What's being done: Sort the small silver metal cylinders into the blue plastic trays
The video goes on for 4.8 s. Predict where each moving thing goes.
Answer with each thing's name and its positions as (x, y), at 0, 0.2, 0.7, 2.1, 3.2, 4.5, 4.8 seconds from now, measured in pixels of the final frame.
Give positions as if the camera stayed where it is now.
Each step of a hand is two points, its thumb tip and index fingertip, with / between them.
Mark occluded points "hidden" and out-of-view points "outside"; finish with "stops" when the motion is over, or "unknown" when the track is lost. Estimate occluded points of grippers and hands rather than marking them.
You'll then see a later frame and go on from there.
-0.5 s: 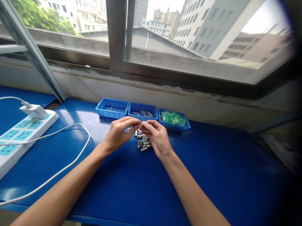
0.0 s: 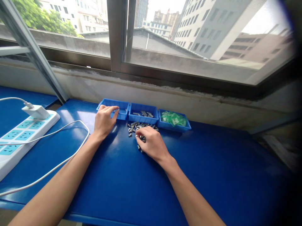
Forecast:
small silver metal cylinder: hidden (137, 134) (140, 126) hidden hidden hidden hidden
left hand: (119, 111)/(120, 108) (123, 114)/(125, 111) (134, 125)/(139, 122) (125, 116)/(126, 115) (140, 131)/(143, 123) (120, 113)/(121, 113) (125, 117)/(126, 117)
right hand: (138, 136)/(136, 137) (139, 136)/(136, 136) (143, 125)/(145, 124) (131, 139)/(125, 137) (142, 124)/(146, 122) (132, 138)/(124, 134) (134, 135)/(127, 134)

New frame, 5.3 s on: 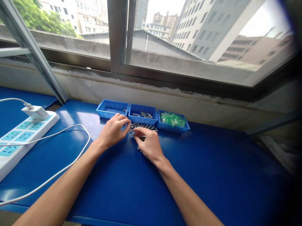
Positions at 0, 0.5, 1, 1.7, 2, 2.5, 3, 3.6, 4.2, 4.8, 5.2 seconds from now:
small silver metal cylinder: (133, 134) (141, 127) (140, 127) hidden hidden hidden hidden hidden hidden hidden hidden
small silver metal cylinder: hidden hidden hidden hidden hidden hidden hidden (133, 130) (143, 127) (138, 127) hidden
left hand: (130, 124)/(132, 125) (137, 131)/(141, 127) (140, 131)/(140, 130) (119, 115)/(122, 113) (122, 117)/(125, 115) (130, 124)/(134, 122) (133, 130)/(137, 129) (130, 125)/(135, 123) (136, 129)/(140, 126) (135, 128)/(137, 128) (119, 113)/(118, 111)
right hand: (136, 136)/(131, 131) (142, 126)/(144, 123) (141, 127)/(143, 125) (137, 137)/(132, 137) (137, 137)/(131, 136) (137, 137)/(131, 134) (138, 137)/(133, 135) (138, 132)/(132, 129) (145, 125)/(146, 123) (141, 127)/(142, 125) (136, 139)/(132, 139)

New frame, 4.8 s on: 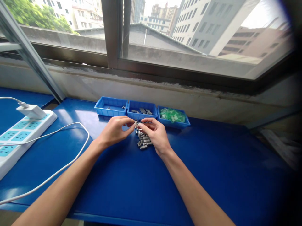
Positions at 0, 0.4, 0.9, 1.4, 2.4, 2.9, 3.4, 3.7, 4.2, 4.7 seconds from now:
small silver metal cylinder: hidden hidden hidden (147, 119) (139, 124) (126, 110) hidden hidden hidden hidden
left hand: (135, 125)/(136, 125) (118, 110)/(117, 108) (129, 121)/(133, 118) (135, 126)/(139, 125) (139, 129)/(139, 127) (125, 113)/(126, 112) (126, 117)/(126, 119) (135, 129)/(135, 131) stops
right hand: (140, 124)/(142, 122) (135, 136)/(131, 136) (137, 131)/(130, 129) (147, 119)/(149, 118) (140, 124)/(147, 116) (142, 123)/(142, 122) (146, 135)/(144, 132) (151, 136)/(145, 134) (149, 135)/(144, 134) (147, 133)/(144, 132)

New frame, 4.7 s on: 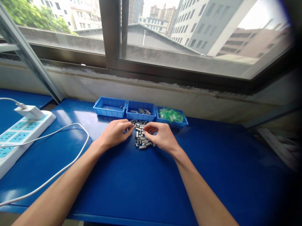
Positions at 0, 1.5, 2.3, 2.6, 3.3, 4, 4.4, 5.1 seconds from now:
small silver metal cylinder: hidden hidden (140, 126) (140, 125) (139, 127) (113, 110) (114, 109) hidden
left hand: (133, 129)/(134, 130) (113, 109)/(114, 108) (137, 131)/(142, 129) (139, 129)/(141, 126) (139, 131)/(137, 129) (115, 111)/(113, 112) (116, 110)/(115, 112) (114, 108)/(115, 107)
right hand: (145, 133)/(143, 132) (142, 132)/(141, 132) (141, 126)/(143, 126) (143, 125)/(145, 123) (141, 125)/(143, 124) (139, 135)/(137, 132) (139, 135)/(137, 134) (137, 135)/(136, 135)

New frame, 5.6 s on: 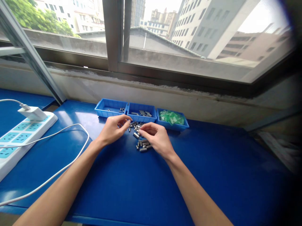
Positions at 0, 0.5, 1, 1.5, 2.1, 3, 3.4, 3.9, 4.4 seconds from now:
small silver metal cylinder: (139, 131) (141, 129) (123, 116) (116, 111) hidden hidden hidden hidden hidden
small silver metal cylinder: (136, 136) (136, 136) (136, 136) (136, 136) (136, 135) (137, 135) (138, 130) (141, 127) (115, 108)
left hand: (131, 122)/(133, 122) (141, 132)/(140, 130) (124, 117)/(123, 117) (117, 111)/(117, 111) (130, 121)/(130, 123) (132, 129)/(134, 130) (133, 127)/(135, 128) (141, 131)/(142, 125) (117, 109)/(117, 107)
right hand: (139, 130)/(140, 130) (142, 128)/(144, 127) (139, 132)/(138, 133) (138, 137)/(137, 137) (139, 136)/(137, 135) (141, 137)/(137, 135) (137, 132)/(138, 131) (143, 126)/(142, 127) (142, 130)/(142, 132)

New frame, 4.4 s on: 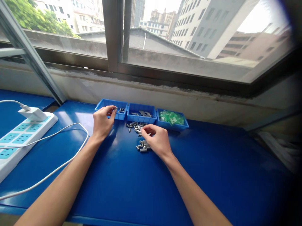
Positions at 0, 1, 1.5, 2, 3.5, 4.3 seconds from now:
left hand: (117, 109)/(117, 107) (132, 124)/(135, 123) (132, 125)/(135, 123) (132, 125)/(135, 123) (119, 112)/(119, 112) (131, 125)/(133, 124)
right hand: (143, 130)/(142, 132) (145, 135)/(142, 134) (144, 136)/(142, 134) (142, 134)/(142, 129) stops

